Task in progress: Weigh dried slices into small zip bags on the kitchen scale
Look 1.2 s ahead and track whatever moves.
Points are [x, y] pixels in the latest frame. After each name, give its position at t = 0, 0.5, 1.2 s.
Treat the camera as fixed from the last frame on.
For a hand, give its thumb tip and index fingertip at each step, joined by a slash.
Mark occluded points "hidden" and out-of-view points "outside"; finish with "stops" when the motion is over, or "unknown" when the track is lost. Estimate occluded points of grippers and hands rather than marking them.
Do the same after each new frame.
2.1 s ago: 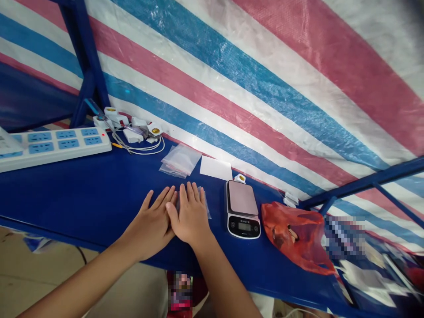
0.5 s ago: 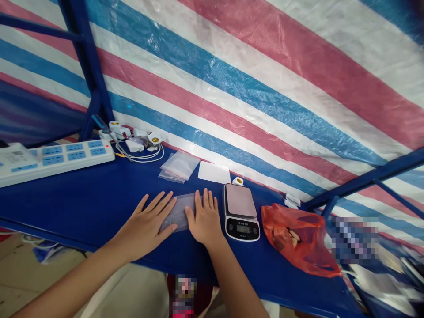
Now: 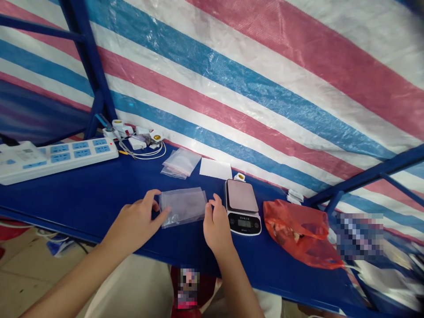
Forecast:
left hand: [168, 205]/[160, 193] [171, 204]/[170, 195] [166, 207]/[165, 202]
right hand: [210, 204]/[213, 194] [212, 206]/[212, 198] [212, 213]/[213, 203]

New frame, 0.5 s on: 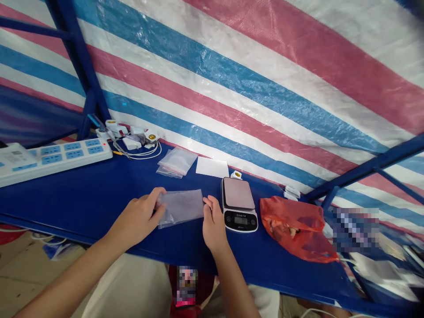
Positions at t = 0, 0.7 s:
left hand: [166, 203]/[165, 194] [160, 206]/[160, 202]

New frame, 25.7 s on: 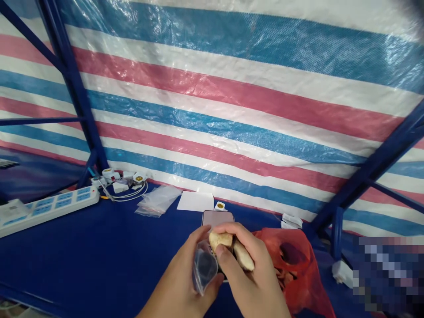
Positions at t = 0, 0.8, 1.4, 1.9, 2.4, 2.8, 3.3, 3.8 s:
small clear zip bag: [204, 268] [198, 265] [199, 261] [198, 253] [197, 250] [199, 221] [219, 229] [219, 229]
handful of dried slices: [240, 253] [212, 251] [211, 248] [206, 242] [217, 237] [241, 227] [264, 249] [268, 246]
pale dried slice: [221, 239] hidden hidden [198, 245] [197, 247] [206, 232] [216, 217] [216, 217]
left hand: [215, 274]/[211, 228] [201, 264]/[195, 225] [203, 267]/[195, 226] [206, 255]/[196, 218] [208, 252]/[199, 219] [208, 225]/[210, 193] [184, 233]/[187, 213] [164, 255]/[165, 240]
right hand: [219, 246]/[213, 235] [198, 249]/[196, 247] [198, 245]/[198, 247] [205, 243]/[192, 235] [207, 234]/[201, 231] [232, 221]/[233, 211] [261, 250]/[256, 247] [257, 239]/[255, 238]

